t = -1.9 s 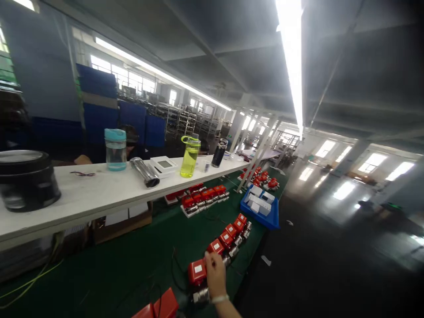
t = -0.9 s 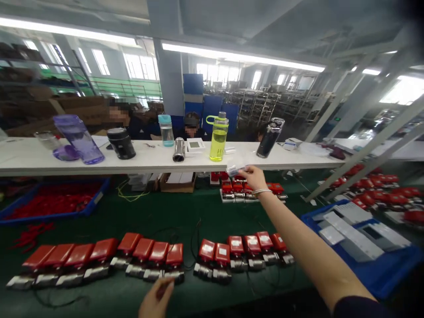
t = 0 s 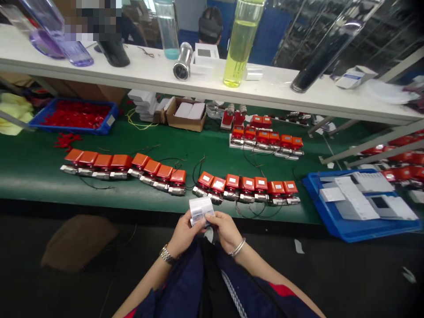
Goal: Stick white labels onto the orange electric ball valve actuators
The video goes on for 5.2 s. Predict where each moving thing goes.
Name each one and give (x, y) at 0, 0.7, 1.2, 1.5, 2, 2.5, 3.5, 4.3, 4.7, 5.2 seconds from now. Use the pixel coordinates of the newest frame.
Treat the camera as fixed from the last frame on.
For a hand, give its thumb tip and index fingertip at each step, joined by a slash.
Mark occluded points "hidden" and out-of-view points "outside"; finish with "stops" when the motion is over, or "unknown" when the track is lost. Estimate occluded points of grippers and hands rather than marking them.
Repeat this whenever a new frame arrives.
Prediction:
roll of white labels: (201, 210) (178, 220) (163, 211) (158, 201) (151, 205) (119, 203) (130, 207) stops
small white label: hidden hidden hidden hidden (156, 166) (164, 168) (176, 173) (177, 176) stops
left hand: (206, 220)/(205, 212) (188, 223)/(191, 221) (178, 216)/(179, 214) (173, 208)/(176, 207) (156, 209)/(160, 208) (124, 206)/(129, 208) (136, 211)/(139, 212) stops
right hand: (205, 214)/(204, 220) (188, 215)/(186, 215) (177, 206)/(175, 206) (173, 198)/(170, 200) (165, 183)/(160, 168) (158, 186)/(155, 174) (175, 173)/(178, 173) stops

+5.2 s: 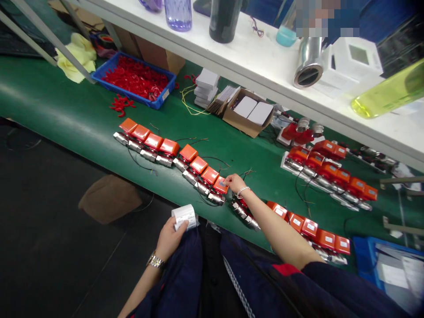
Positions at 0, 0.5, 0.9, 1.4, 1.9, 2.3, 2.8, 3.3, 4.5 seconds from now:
roll of white labels: (184, 217) (184, 218) (183, 220) (186, 216) (186, 227) (191, 235) (186, 224) (166, 217) (167, 216)
left hand: (188, 221)/(186, 216) (187, 223)/(185, 218) (186, 224)/(185, 219) (191, 220)/(189, 215) (195, 225)/(194, 220) (193, 228)/(194, 225) (188, 220)/(189, 220) (166, 213)/(170, 216) (167, 212)/(170, 214)
right hand: (222, 183)/(224, 183) (222, 183)/(224, 182) (221, 182)/(224, 182) (204, 210)/(205, 210) (200, 222)/(197, 219) (203, 230)/(198, 232) (196, 222)/(194, 223) (210, 173)/(213, 174) (209, 174)/(212, 173)

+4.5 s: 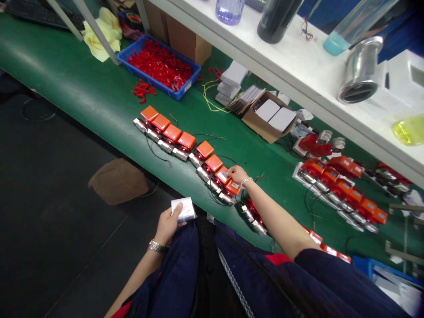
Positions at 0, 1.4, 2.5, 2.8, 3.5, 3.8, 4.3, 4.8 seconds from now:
roll of white labels: (183, 209) (180, 209) (176, 202) (175, 204) (176, 201) (175, 201) (176, 199) (165, 198)
left hand: (183, 205)/(185, 208) (190, 212)/(189, 209) (181, 207)/(181, 203) (178, 207)/(179, 203) (179, 205)/(179, 201) (178, 206)/(178, 202) (179, 205)/(177, 199) (170, 200)/(174, 197)
right hand: (224, 173)/(226, 172) (184, 204)/(183, 204) (214, 162)/(216, 164) (214, 161)/(216, 161) (215, 160)/(217, 161) (215, 161)/(217, 161) (218, 159)/(220, 156) (173, 196)/(169, 193)

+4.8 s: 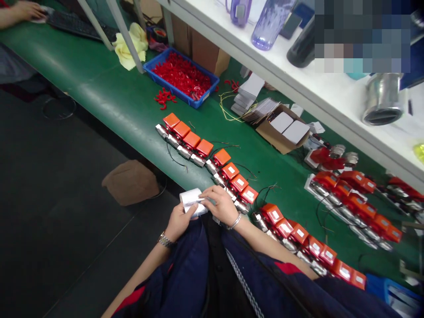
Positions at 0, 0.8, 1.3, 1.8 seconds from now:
roll of white labels: (193, 202) (200, 197) (216, 181) (162, 149)
left hand: (199, 204)/(198, 202) (206, 194)/(206, 199) unknown
right hand: (202, 202)/(199, 198) (209, 198)/(209, 197) (224, 178)/(222, 175) (172, 155)/(171, 152)

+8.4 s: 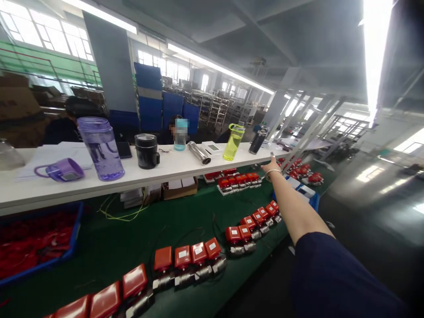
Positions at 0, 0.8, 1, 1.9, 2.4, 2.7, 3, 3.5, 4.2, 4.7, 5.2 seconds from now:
small white label: hidden hidden hidden (250, 273) (218, 285) (193, 294) (164, 305) (163, 250) (166, 258) stops
right hand: (263, 161)/(267, 160) (181, 280)/(179, 277) (193, 287)/(191, 277) (239, 299)/(246, 276) unknown

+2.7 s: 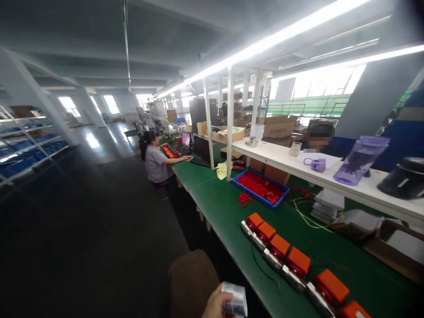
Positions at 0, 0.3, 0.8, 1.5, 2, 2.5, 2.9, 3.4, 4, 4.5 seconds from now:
roll of white labels: (234, 299) (232, 282) (247, 271) (262, 247) (282, 261) (281, 261) (281, 261) (280, 262) (281, 260) hidden
small white label: outside (345, 288) (355, 266) (346, 278) (338, 277) (340, 276) (340, 277) (339, 277) (335, 276) (333, 276)
left hand: (235, 294)/(233, 291) (232, 285)/(229, 280) (245, 270)/(244, 265) (262, 249)/(261, 245) (284, 263)/(277, 257) unknown

